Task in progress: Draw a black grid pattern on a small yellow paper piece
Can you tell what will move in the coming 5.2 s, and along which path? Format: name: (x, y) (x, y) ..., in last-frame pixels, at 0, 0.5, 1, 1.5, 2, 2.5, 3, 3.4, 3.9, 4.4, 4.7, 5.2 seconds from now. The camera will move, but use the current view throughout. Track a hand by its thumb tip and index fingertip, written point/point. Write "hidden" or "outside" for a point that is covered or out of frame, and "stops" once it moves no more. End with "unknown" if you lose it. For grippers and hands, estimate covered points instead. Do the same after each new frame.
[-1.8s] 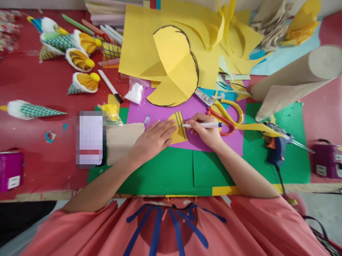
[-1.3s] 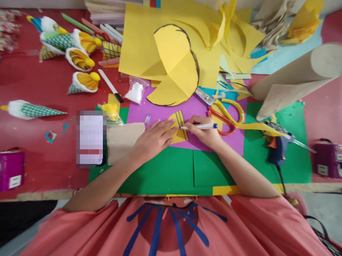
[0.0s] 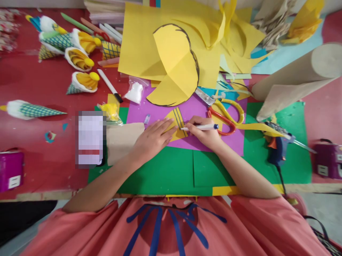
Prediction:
small yellow paper piece: (176, 125) (176, 125) (176, 125) (176, 125) (176, 125) (176, 125) (186, 144) (166, 118) (178, 132) (181, 157) (182, 142) (177, 133)
white marker with dark blue end: (200, 127) (201, 127) (201, 128) (201, 128) (201, 128) (201, 129) (210, 120) (211, 119) stops
left hand: (170, 137)/(177, 127) (170, 137)/(178, 127) (170, 137)/(178, 128) (171, 137)/(178, 128) (170, 137)/(177, 127) (171, 137)/(178, 127) (176, 152)/(185, 145) (163, 130)/(166, 118) (172, 143)/(178, 135) (175, 162)/(181, 157) (175, 149)/(182, 136) (175, 153)/(178, 127)
right hand: (185, 125)/(188, 132) (187, 126)/(190, 132) (188, 126)/(190, 133) (188, 127)/(189, 133) (189, 128)/(190, 134) (188, 130)/(192, 137) (204, 110)/(192, 115) (207, 109)/(195, 108) (220, 109)/(197, 104) stops

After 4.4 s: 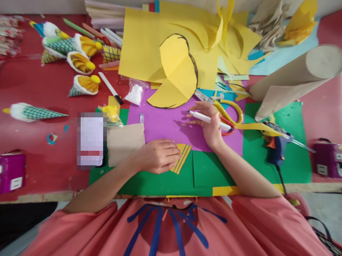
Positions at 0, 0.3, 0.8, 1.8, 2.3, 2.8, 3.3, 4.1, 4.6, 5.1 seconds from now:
small yellow paper piece: (181, 157) (181, 142) (176, 134) (176, 130) (180, 139) (182, 139) (182, 139) (182, 139) (182, 138) (182, 135)
white marker with dark blue end: (211, 121) (211, 121) (212, 121) (215, 122) (208, 123) (200, 125) stops
left hand: (174, 162)/(181, 158) (175, 149)/(181, 137) (175, 154)/(177, 127) (166, 145)/(168, 141) (171, 142)/(177, 136) (174, 146)/(180, 136) (174, 146)/(181, 137) (174, 145)/(180, 137) (174, 145)/(181, 136) (173, 142)/(179, 132)
right hand: (214, 112)/(196, 104) (216, 112)/(197, 103) (217, 111)/(197, 102) (222, 115)/(210, 99) (198, 114)/(194, 121) (187, 120)/(188, 125) stops

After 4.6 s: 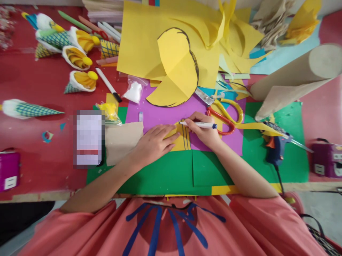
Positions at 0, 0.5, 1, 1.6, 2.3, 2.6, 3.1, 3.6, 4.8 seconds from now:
small yellow paper piece: (182, 137) (181, 134) (181, 134) (180, 132) (179, 130) (179, 130) (179, 130) (179, 130) (178, 127)
left hand: (173, 144)/(180, 135) (172, 141)/(178, 131) (173, 141)/(177, 129) (173, 140)/(176, 127) (170, 138)/(176, 125) (170, 137)/(176, 125) (171, 137)/(176, 125) (170, 137)/(176, 125) (170, 136)/(174, 122)

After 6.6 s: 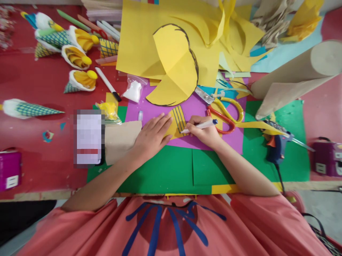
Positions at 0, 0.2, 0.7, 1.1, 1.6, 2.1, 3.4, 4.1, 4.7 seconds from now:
small yellow paper piece: (176, 124) (176, 123) (177, 123) (177, 124) (178, 125) (183, 136) (183, 136) (183, 133) (181, 130)
right hand: (186, 125)/(191, 132) (185, 124)/(192, 131) (186, 126)/(193, 133) (186, 127)/(193, 134) (191, 118)/(192, 125) (186, 118)/(187, 122) (186, 117)/(187, 121) (187, 118)/(190, 125) (184, 121)/(188, 127)

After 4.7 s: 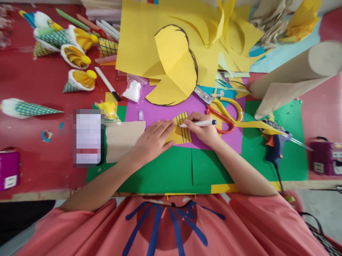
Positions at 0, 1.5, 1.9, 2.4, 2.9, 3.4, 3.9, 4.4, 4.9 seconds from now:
right hand: (184, 120)/(187, 126) (185, 121)/(190, 128) (184, 124)/(189, 130) (187, 121)/(186, 123) (184, 122)/(189, 129) (184, 125)/(191, 131) (185, 127)/(192, 133) stops

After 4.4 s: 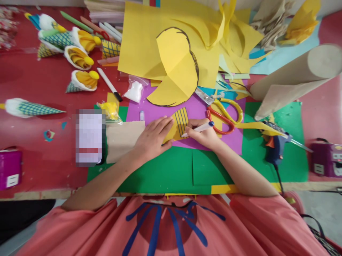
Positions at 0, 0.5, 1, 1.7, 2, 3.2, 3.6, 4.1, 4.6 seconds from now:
small yellow paper piece: (178, 127) (178, 126) (181, 130) (184, 135) (184, 135) (184, 134) (183, 130) (183, 130) (182, 127)
white marker with dark blue end: (199, 129) (199, 129) (206, 125) (198, 124) (197, 125) (200, 124) (200, 125) (198, 125) (197, 125)
left hand: (171, 139)/(175, 121) (171, 138)/(175, 121) (173, 141)/(177, 126) (172, 141)/(180, 134) (172, 141)/(180, 135) (172, 141)/(180, 135) (170, 138)/(178, 130) (170, 138)/(178, 129) (169, 136)/(176, 125)
right hand: (186, 129)/(195, 135) (185, 130)/(194, 136) (191, 119)/(192, 125) (185, 120)/(186, 124) (184, 121)/(185, 124) (186, 121)/(187, 127) stops

